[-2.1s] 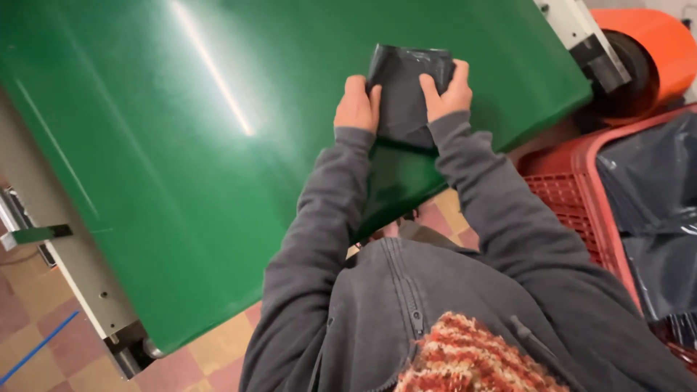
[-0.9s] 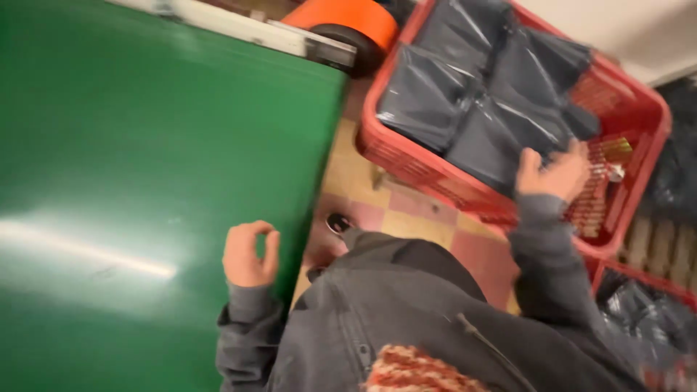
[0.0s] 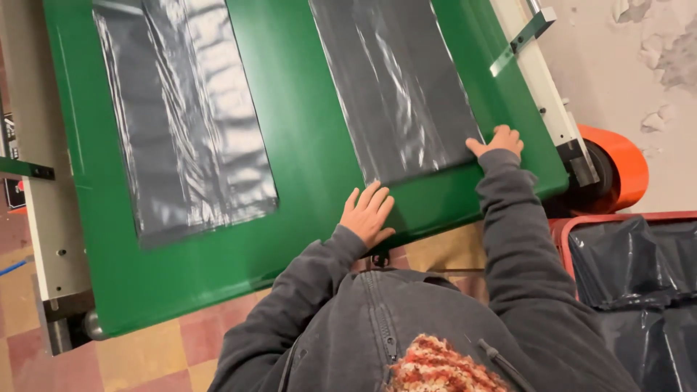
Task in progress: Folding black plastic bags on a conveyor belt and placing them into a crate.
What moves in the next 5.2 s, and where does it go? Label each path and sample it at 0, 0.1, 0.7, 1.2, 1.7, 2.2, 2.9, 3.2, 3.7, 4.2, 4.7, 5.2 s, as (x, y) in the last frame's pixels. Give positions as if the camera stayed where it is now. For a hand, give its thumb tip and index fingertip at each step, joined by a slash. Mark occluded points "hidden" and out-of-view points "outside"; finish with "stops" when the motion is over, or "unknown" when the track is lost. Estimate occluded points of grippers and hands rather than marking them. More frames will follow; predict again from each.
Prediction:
black plastic bag: (394, 71) (394, 71) (404, 115) (391, 112) (373, 89) (358, 88) (361, 129) (400, 141) (407, 140) (426, 136) stops
black plastic bag: (183, 109) (183, 109) (183, 109) (183, 109) (183, 109) (183, 109) (183, 109) (183, 109) (183, 109) (183, 109) (32, 281) (169, 138)
left hand: (392, 232)/(391, 201) (392, 236)/(390, 200) (388, 238)/(391, 229) (329, 116)/(328, 112) (298, 73)/(287, 75) (287, 105)/(324, 105) (333, 182)/(332, 172) (387, 151)/(384, 164) (375, 136)/(360, 129) (302, 253)/(283, 208) (232, 300)/(227, 284) (170, 121)/(165, 118)
right hand: (471, 139)/(497, 126) (472, 160)/(506, 145) (477, 194)/(498, 191) (491, 104)/(464, 125) (390, 54)/(397, 28) (404, 82)/(402, 72) (394, 167)/(380, 142) (408, 195)/(396, 190) (447, 157)/(442, 151) (341, 252)/(316, 217) (309, 242)/(304, 238) (268, 79)/(268, 69)

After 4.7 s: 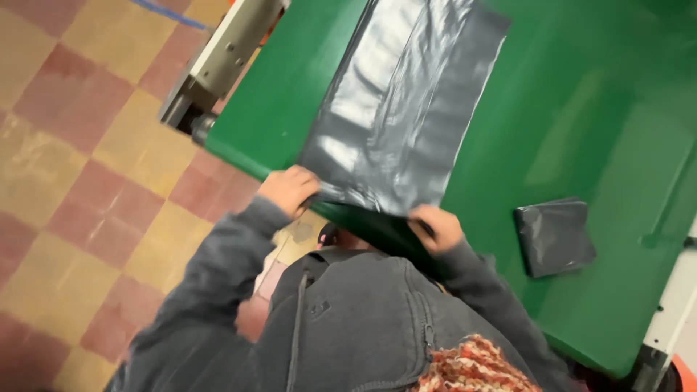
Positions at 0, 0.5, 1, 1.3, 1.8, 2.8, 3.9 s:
black plastic bag: (554, 237) (554, 237) (554, 237) (554, 237) (554, 237) (554, 237) (613, 295)
black plastic bag: (401, 109) (426, 106) (416, 109) (402, 125) (405, 132) (435, 172) (559, 251)
left hand: (310, 205)/(318, 190) (403, 24)/(399, 17) (431, 68)/(425, 49) (350, 40)/(383, 68) (356, 140)/(363, 117) (459, 156)/(456, 144) (649, 303)/(678, 292)
right hand: (412, 225)/(412, 218) (508, 73)/(516, 65) (479, 63)/(488, 50) (469, 118)/(467, 107) (444, 170)/(441, 152) (452, 196)/(445, 199) (633, 321)/(663, 317)

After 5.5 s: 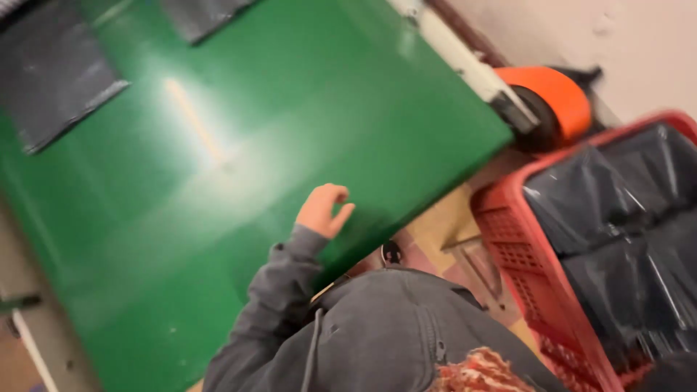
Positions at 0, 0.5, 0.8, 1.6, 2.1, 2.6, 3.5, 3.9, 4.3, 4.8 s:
black plastic bag: (207, 13) (207, 13) (207, 13) (320, 175) (332, 139) (318, 142) (342, 167) (370, 164) (364, 160) (353, 168)
left hand: (350, 207)/(344, 195) (344, 263)/(335, 242) (354, 268)/(341, 235) (288, 250)/(291, 245) (263, 132)/(258, 137) (288, 136)/(307, 137) (325, 225)/(321, 225) (335, 156)/(344, 170) (331, 166)/(317, 160) (240, 356)/(194, 333)
right hand: (597, 250)/(629, 241) (401, 147)/(413, 125) (408, 155)/(432, 134) (454, 150)/(444, 161) (352, 75)/(362, 59) (333, 92)/(330, 81) (355, 215)/(334, 200) (396, 177)/(388, 172) (405, 165)/(407, 164) (265, 332)/(223, 321)

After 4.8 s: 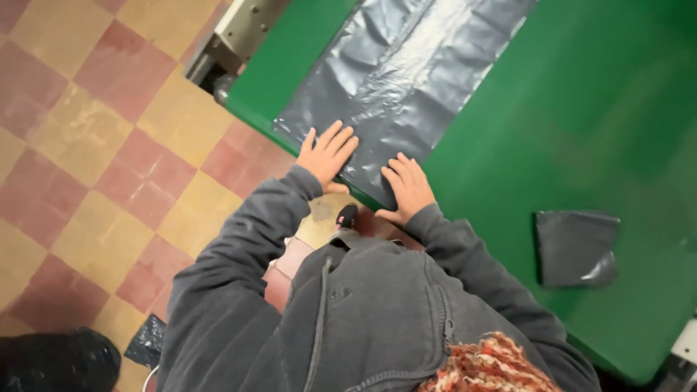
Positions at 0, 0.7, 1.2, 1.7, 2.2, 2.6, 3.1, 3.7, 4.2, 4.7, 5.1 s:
black plastic bag: (576, 248) (576, 248) (576, 248) (576, 248) (576, 248) (576, 248) (576, 248) (583, 246) (604, 292) outside outside
black plastic bag: (408, 76) (432, 112) (442, 98) (425, 110) (424, 123) (444, 154) (460, 164) (562, 231) (580, 269) outside outside
left hand: (345, 193)/(357, 141) (376, 72)/(373, 67) (432, 11)/outside (365, 32)/(392, 54) (367, 138)/(365, 132) (438, 112)/(418, 131) (490, 139)/(497, 132) (594, 215)/(593, 195) (611, 278)/(636, 275) outside outside
right hand: (382, 211)/(386, 169) (494, 144)/(505, 141) (508, 63)/(528, 48) (467, 134)/(465, 125) (410, 163)/(415, 129) (449, 187)/(445, 182) (489, 189)/(493, 185) (619, 268)/(655, 277) (646, 320)/outside outside outside

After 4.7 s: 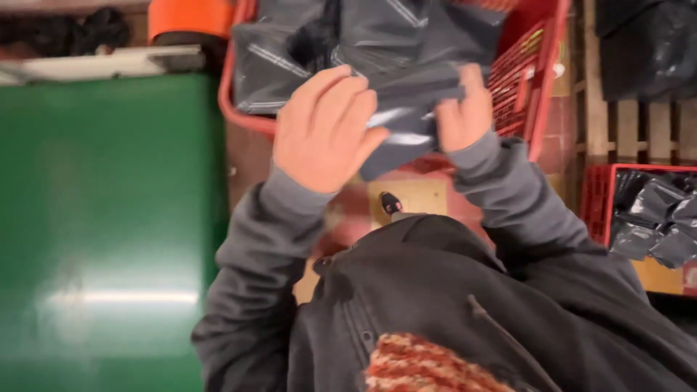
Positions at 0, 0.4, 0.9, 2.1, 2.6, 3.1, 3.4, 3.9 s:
black plastic bag: (412, 120) (468, 34) (443, 64) (449, 70) hidden hidden hidden hidden
black plastic bag: (409, 115) (460, 37) (435, 69) (449, 68) hidden hidden hidden hidden
black plastic bag: hidden hidden hidden (95, 232) (95, 232) (95, 232) (108, 237) (53, 258)
left hand: (377, 127)/(371, 94) (508, 31)/outside (490, 60)/(488, 26) (234, 269)/(177, 270) (219, 284)/(164, 283) (198, 274)/(164, 274) (191, 269)/(159, 272) (140, 322)/(131, 319)
right hand: (445, 97)/(448, 68) (495, 34)/(498, 31) (554, 103)/(568, 95) (488, 194)/(512, 186) (233, 237)/(230, 233) (163, 158)/(149, 121) (179, 170)/(176, 142) (141, 170)/(113, 155)

